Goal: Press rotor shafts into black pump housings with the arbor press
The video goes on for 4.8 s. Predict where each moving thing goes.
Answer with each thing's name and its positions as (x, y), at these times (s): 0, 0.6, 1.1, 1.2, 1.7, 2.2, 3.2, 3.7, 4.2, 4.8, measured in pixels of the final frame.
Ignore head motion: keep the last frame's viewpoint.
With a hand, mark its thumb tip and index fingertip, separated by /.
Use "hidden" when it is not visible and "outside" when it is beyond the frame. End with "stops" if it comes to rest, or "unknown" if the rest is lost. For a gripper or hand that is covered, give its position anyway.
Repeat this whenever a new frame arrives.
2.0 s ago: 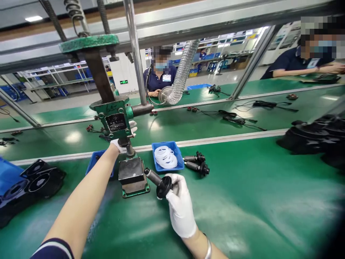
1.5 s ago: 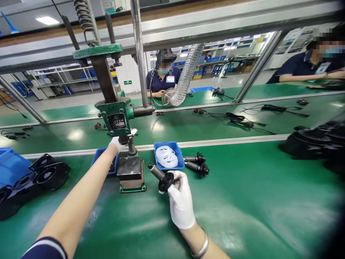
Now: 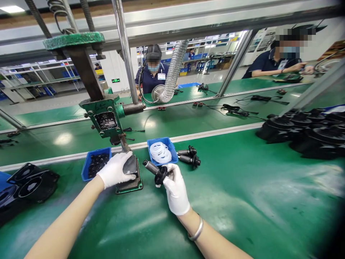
rotor shaft with black impeller: (156, 173) (154, 175) (154, 179) (153, 180) (154, 181) (148, 183) (135, 222) (135, 214) (140, 212) (134, 206)
black pump housing: (42, 187) (26, 186) (62, 201) (69, 203) (107, 212) (110, 224) (103, 236) (115, 223) (130, 220) (126, 215)
left hand: (133, 175)/(132, 152) (51, 179)/(42, 171) unknown
right hand: (161, 175)/(167, 172) (159, 176)/(162, 171) (160, 182)/(162, 176) (160, 182)/(162, 176) (162, 182)/(161, 176) (153, 185)/(158, 178) (139, 236)/(136, 222) (138, 225)/(129, 203) (137, 229)/(132, 203) (131, 224)/(129, 196)

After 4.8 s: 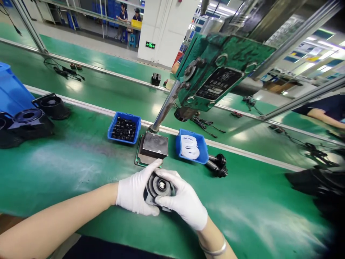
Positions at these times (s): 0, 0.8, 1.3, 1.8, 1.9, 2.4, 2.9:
rotor shaft with black impeller: (162, 186) (163, 185) (162, 186) (162, 180) (161, 179) (165, 190) (166, 192)
black pump housing: (157, 191) (158, 191) (157, 191) (156, 204) (156, 203) (161, 199) (161, 201)
left hand: (155, 211)/(160, 155) (160, 211)/(159, 156) (159, 211)/(157, 154) (157, 179)/(161, 163) (155, 174)/(161, 163) (165, 222)/(161, 165) (163, 199)/(169, 178)
right hand: (156, 199)/(156, 173) (154, 191)/(160, 170) (155, 196)/(160, 167) (176, 197)/(172, 175) (176, 195)/(171, 175) (173, 198)/(172, 179) (171, 202)/(172, 182)

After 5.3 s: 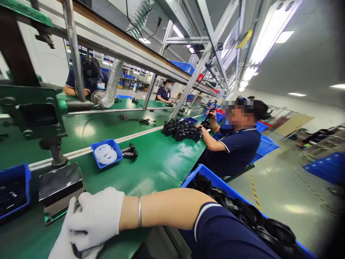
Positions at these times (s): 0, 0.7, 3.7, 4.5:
rotor shaft with black impeller: hidden (90, 215) (105, 204) (87, 214)
black pump housing: (82, 241) (89, 228) (106, 217) (88, 223)
left hand: (95, 229)/(77, 202) (80, 228)/(88, 201) (67, 217)/(64, 195) (91, 243)/(73, 197)
right hand: (67, 246)/(69, 224) (101, 215)/(95, 202) (100, 235)/(100, 215) (124, 190)/(114, 198)

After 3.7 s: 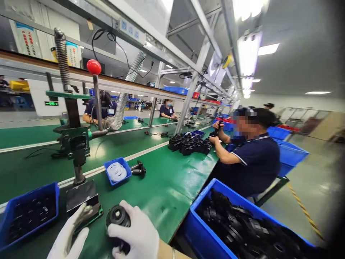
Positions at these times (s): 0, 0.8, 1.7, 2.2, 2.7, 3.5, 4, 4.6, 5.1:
rotor shaft with black impeller: (117, 216) (103, 223) (107, 221) (106, 222) (104, 218) (104, 219) (105, 220) stops
black pump housing: (119, 229) (104, 232) (108, 229) (106, 232) (104, 228) (104, 228) (105, 230) (107, 232) (108, 229)
white sealing ring: hidden hidden hidden (112, 164) (104, 217) hidden hidden hidden hidden
left hand: (87, 224)/(84, 205) (107, 251)/(91, 207) (105, 252)/(96, 205) outside/(95, 205) (95, 228)/(98, 222) (104, 248)/(98, 211) unknown
right hand: (113, 246)/(113, 225) (133, 200)/(125, 208) (126, 173)/(124, 174) (119, 163)/(120, 164) (111, 210)/(108, 213) (114, 238)/(120, 239) (161, 205)/(159, 199) (217, 222)/(216, 223) (217, 209)/(217, 206)

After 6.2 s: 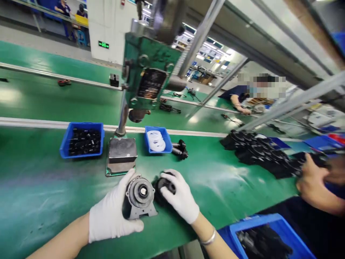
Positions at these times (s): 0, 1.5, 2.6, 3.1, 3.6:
black pump housing: (140, 200) (116, 199) (106, 249) (121, 150) (128, 155)
black pump cover with nozzle: (166, 189) (122, 186) hidden (123, 132) (131, 138)
arbor press lever with red knob: (199, 36) (199, 36) (199, 36) hidden (281, 85)
left hand: (135, 222)/(130, 170) (136, 227)/(139, 180) (130, 202)/(132, 163) (130, 153)/(127, 122) (131, 153)/(126, 122)
right hand: (164, 188)/(161, 177) (137, 190)/(136, 173) (183, 140)/(174, 117) unknown

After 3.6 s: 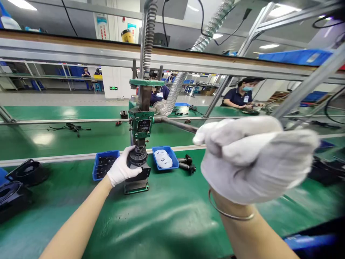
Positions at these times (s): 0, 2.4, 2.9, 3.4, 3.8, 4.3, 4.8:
black pump housing: (138, 165) (231, 166) (237, 156) (236, 154) stops
black pump cover with nozzle: (138, 155) (233, 159) (239, 149) (236, 147) stops
arbor press lever with red knob: (186, 127) hidden hidden (171, 81) stops
rotor shaft with black impeller: (189, 170) (189, 170) (189, 170) (189, 170) (187, 170) (190, 176) (197, 191)
right hand: (311, 108)/(233, 149) (232, 162)/(245, 156) (237, 155)/(245, 156) (204, 169)/(203, 161) (188, 173)/(183, 165) (189, 180)/(185, 167) (191, 187)/(185, 170)

